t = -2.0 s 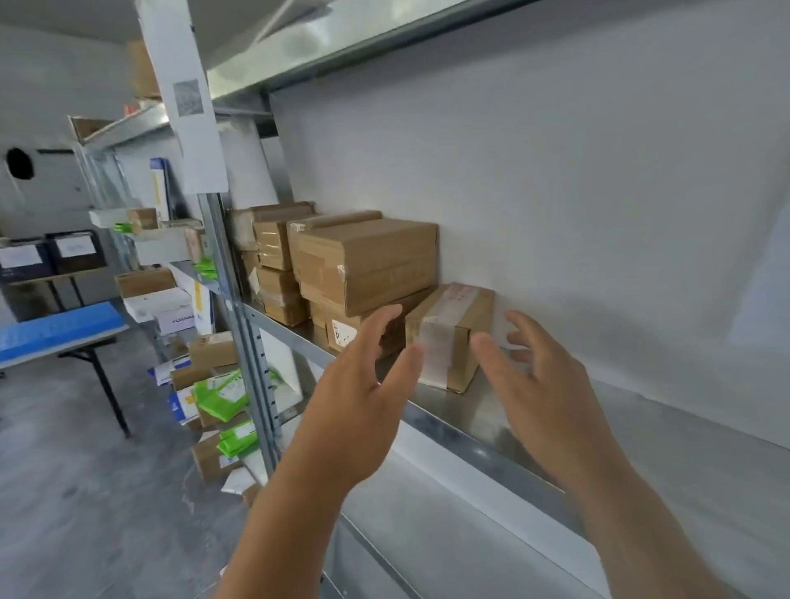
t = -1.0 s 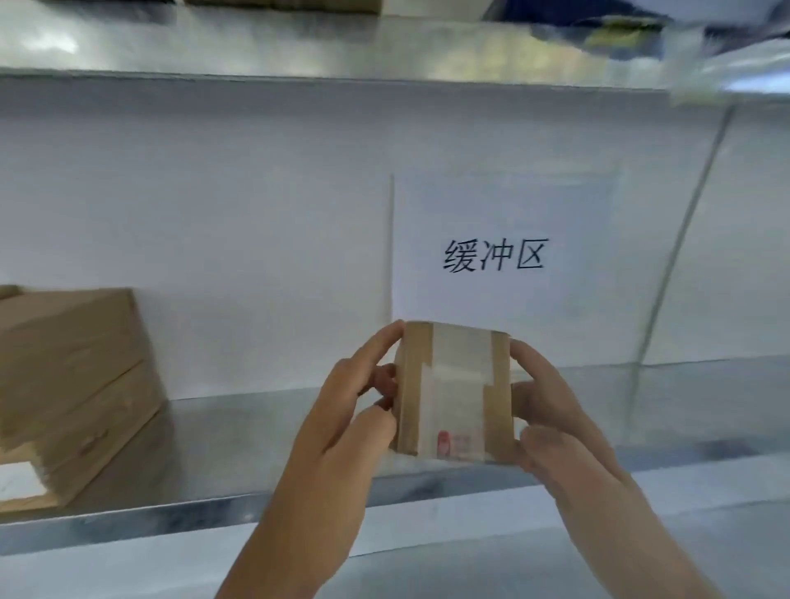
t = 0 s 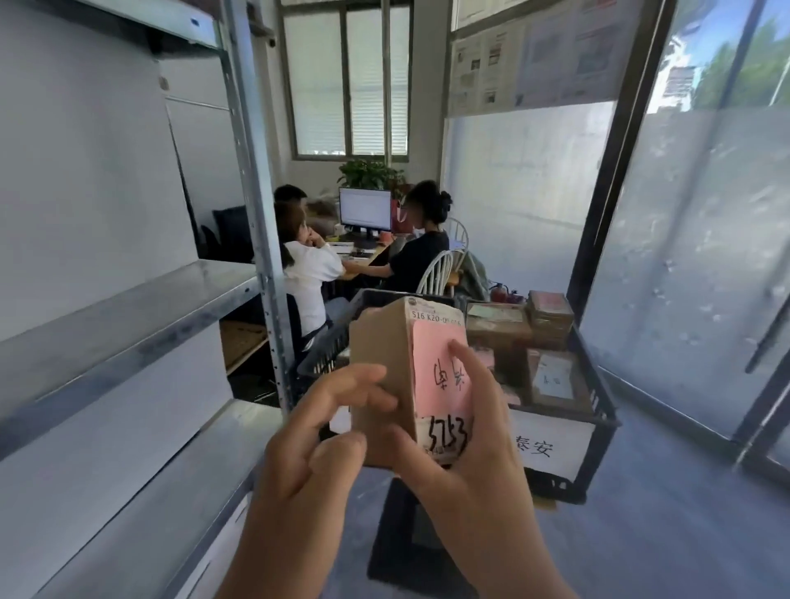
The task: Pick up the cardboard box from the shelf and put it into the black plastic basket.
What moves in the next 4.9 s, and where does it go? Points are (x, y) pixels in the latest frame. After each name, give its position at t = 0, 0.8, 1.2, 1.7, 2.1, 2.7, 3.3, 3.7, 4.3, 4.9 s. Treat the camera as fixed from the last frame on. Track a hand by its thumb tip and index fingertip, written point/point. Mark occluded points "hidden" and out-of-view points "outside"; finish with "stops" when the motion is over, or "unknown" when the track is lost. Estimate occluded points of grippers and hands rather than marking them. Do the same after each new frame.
small taped cardboard box with pink note marked 5753: (413, 383) (449, 302) (438, 300) (433, 328) (428, 315) (432, 324) stops
left hand: (357, 437)/(387, 378) (366, 275)/(375, 275) (383, 283)/(388, 286) (369, 308)/(369, 298) (367, 306)/(369, 297) (357, 259)/(346, 239) unknown
right hand: (385, 446)/(450, 338) (435, 302)/(460, 282) (423, 298)/(443, 286) (412, 323)/(434, 318) (407, 302)/(428, 296) (380, 252)/(372, 235) outside unknown

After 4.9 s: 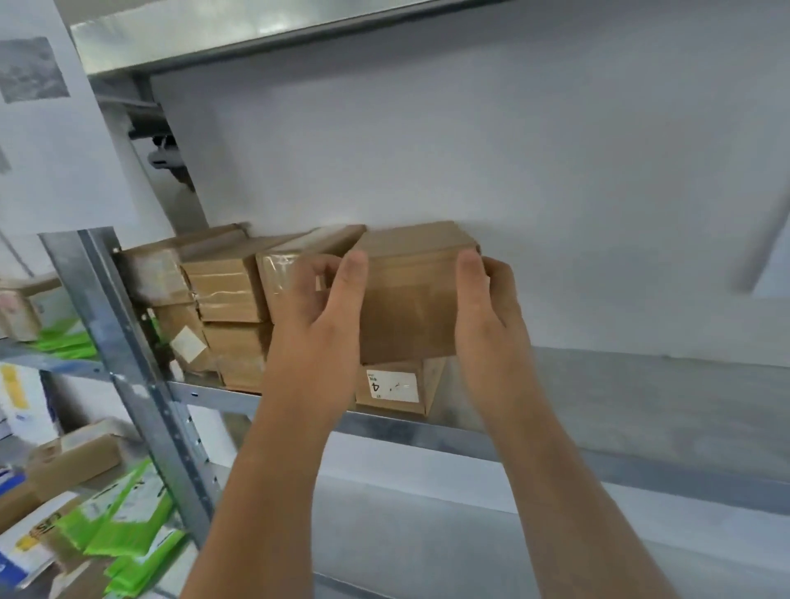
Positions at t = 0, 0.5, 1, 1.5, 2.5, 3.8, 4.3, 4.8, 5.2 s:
large cardboard box with light blue note: (413, 294) outside hidden hidden hidden hidden hidden hidden hidden
left hand: (349, 242)/(358, 267) (680, 368)/(778, 240) unknown
right hand: (475, 246)/(455, 257) outside unknown

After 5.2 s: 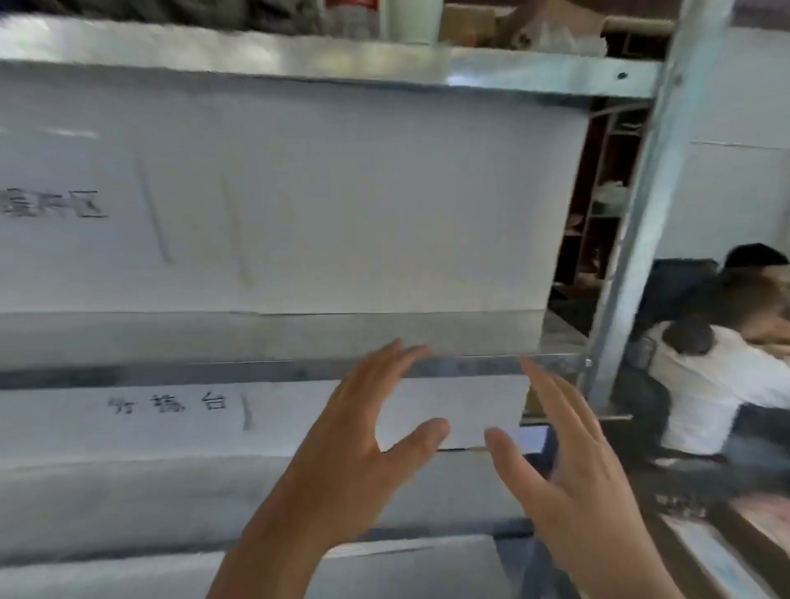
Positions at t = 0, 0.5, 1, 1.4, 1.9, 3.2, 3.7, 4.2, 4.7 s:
left hand: (447, 426)/(437, 344) outside outside outside outside (442, 569)/(496, 500) (683, 542)/(755, 528) (705, 476)/(741, 463) (767, 575)/outside
right hand: (488, 431)/(513, 346) outside outside outside outside (401, 590)/outside outside outside outside

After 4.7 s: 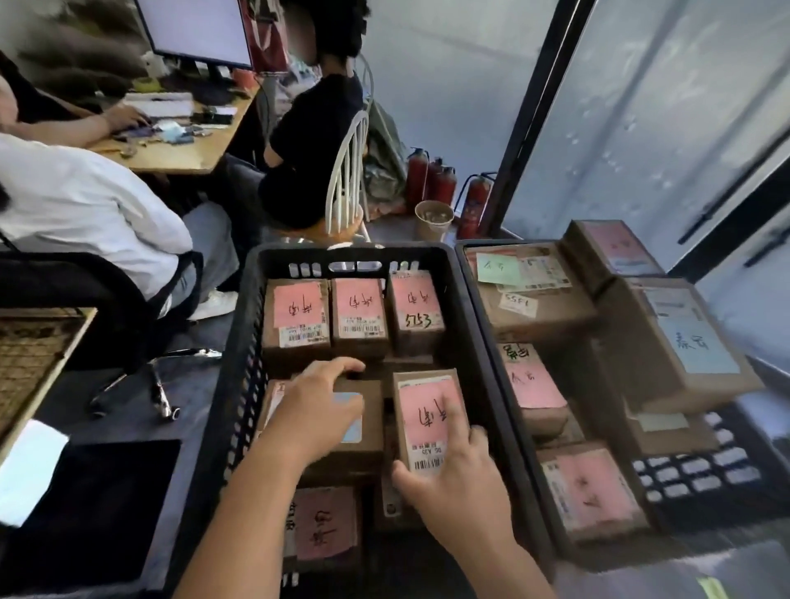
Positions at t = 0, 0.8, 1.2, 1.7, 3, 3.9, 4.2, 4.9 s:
flat cardboard box with pink note and white end sticker: (431, 426) (413, 444) (417, 450) stops
left hand: (358, 396)/(366, 360) (382, 438)/(357, 366) (394, 419)/(306, 303) unknown
right hand: (393, 458)/(452, 386) (378, 455)/(417, 365) (408, 398)/(406, 267) unknown

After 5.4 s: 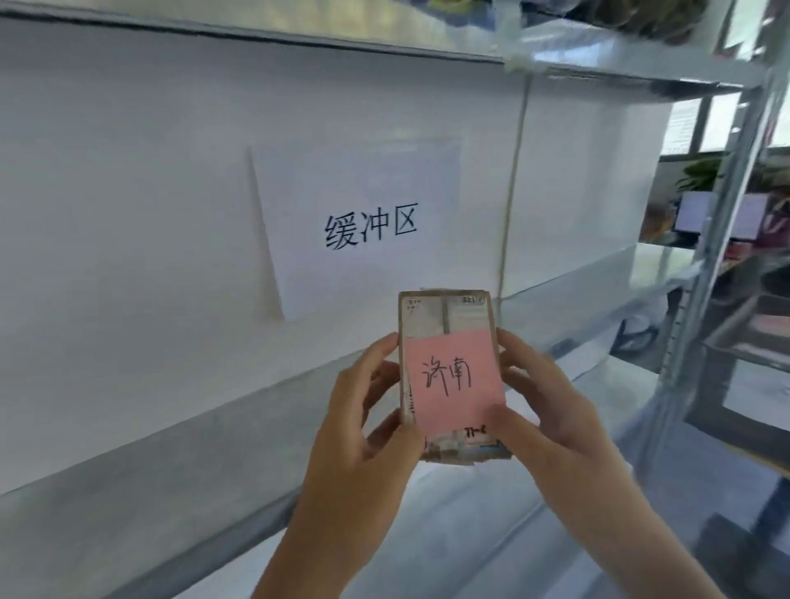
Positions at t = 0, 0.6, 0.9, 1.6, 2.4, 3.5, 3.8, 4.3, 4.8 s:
cardboard box with clear tape and pink note: (452, 375) outside outside outside outside (779, 307) stops
left hand: (412, 416)/(405, 340) outside outside (767, 298)/(789, 254) outside outside outside outside outside
right hand: (494, 406)/(489, 334) outside outside outside outside outside outside outside outside

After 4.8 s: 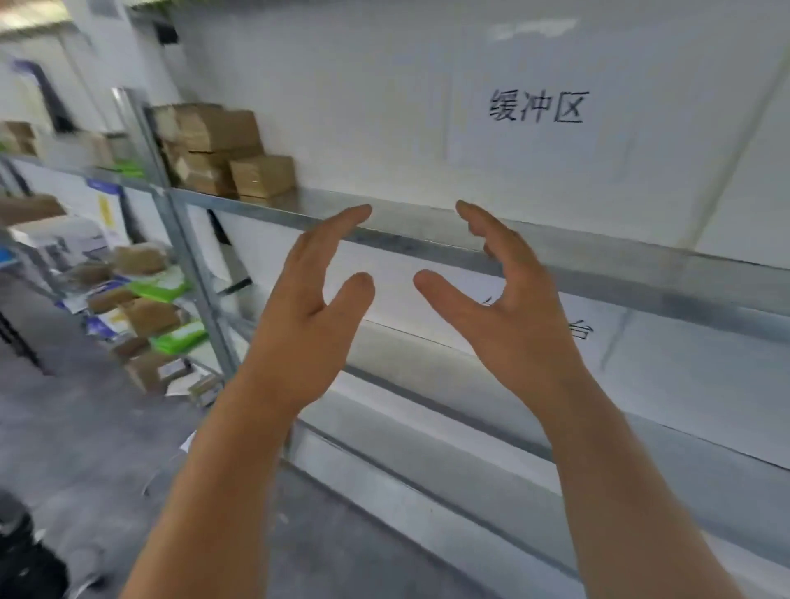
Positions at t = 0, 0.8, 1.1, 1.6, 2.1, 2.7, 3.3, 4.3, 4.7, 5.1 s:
small brown cardboard box with pink note: (263, 175) (263, 175) (263, 175) (274, 181) (339, 168) (569, 251) outside hidden hidden hidden
left hand: (363, 280)/(373, 208) (206, 168)/(206, 139) (220, 158)/(222, 135) (242, 152)/(259, 165) (296, 156)/(296, 148) (505, 246)/(507, 197) outside unknown
right hand: (424, 270)/(464, 194) (247, 165)/(264, 139) (251, 157)/(271, 145) (271, 156)/(266, 174) (342, 176)/(327, 163) (564, 289)/(594, 239) unknown

